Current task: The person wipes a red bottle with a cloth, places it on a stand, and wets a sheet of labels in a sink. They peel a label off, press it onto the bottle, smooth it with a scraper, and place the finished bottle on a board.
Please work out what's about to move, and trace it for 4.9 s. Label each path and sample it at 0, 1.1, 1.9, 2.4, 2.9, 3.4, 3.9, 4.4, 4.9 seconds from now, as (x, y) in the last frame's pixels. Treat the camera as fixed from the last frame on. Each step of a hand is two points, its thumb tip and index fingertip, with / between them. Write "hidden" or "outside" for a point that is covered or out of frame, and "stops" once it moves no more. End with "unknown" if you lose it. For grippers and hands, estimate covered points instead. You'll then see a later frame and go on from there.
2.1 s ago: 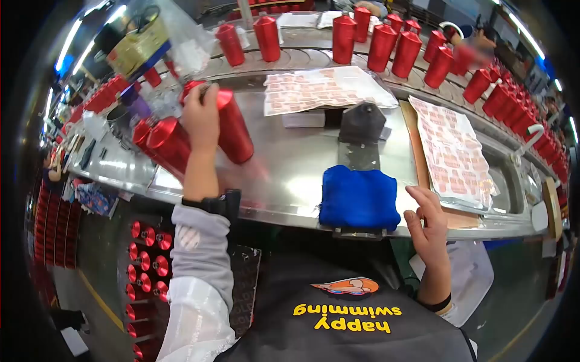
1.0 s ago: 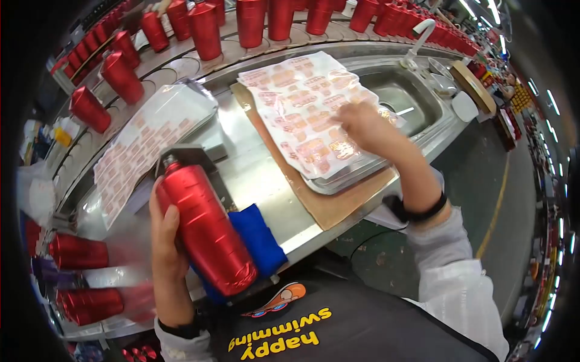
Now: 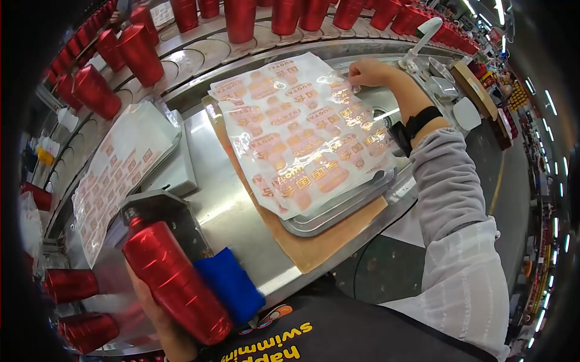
red bottle: (175, 281) (174, 285) (168, 296) (169, 291) (165, 289) (167, 286) (168, 284) (164, 290) (162, 299)
clear label with gold lettering: (353, 89) (359, 89) (141, 288) (153, 268) (155, 270) (157, 269) (161, 268) (154, 273) (152, 280)
left hand: (129, 279)/(138, 243) (126, 265)/(148, 238) (123, 278)/(144, 240) (146, 290)/(130, 240) (128, 265)/(126, 225) (132, 253)/(129, 219) (135, 251)/(130, 218) (124, 257)/(123, 225) (136, 268)/(133, 261)
right hand: (350, 81)/(354, 79) (363, 82)/(367, 80) (149, 281)/(154, 271) (161, 268)/(168, 258) (155, 259)/(161, 241) (158, 258)/(166, 242) (172, 259)/(171, 234) (147, 242)/(142, 226) (151, 260)/(129, 241)

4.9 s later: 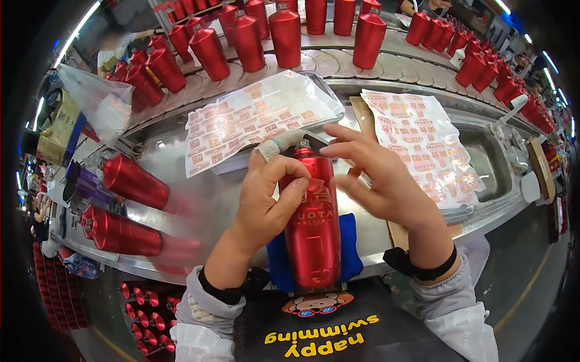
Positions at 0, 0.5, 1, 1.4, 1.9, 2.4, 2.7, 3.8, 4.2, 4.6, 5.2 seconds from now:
clear label with gold lettering: hidden (403, 125) hidden hidden hidden (423, 144) (310, 200) stops
left hand: (301, 185)/(302, 177) (293, 175)/(304, 167) (281, 166)/(314, 174) (290, 166)/(313, 171) (283, 172)/(314, 174) (274, 172)/(303, 168) (261, 186)/(275, 166) (303, 202)/(278, 162) (292, 198)/(278, 163) (290, 187)/(280, 159) (289, 186)/(280, 159)
right hand: (339, 179)/(332, 154) (413, 109)/(417, 110) (478, 172)/(481, 175) (480, 160)/(482, 159) (479, 181)/(481, 178) (443, 139)/(449, 135) (323, 174)/(333, 170) (311, 172)/(323, 168) (310, 172)/(323, 169) (310, 173)/(323, 169) (333, 189)/(331, 162)

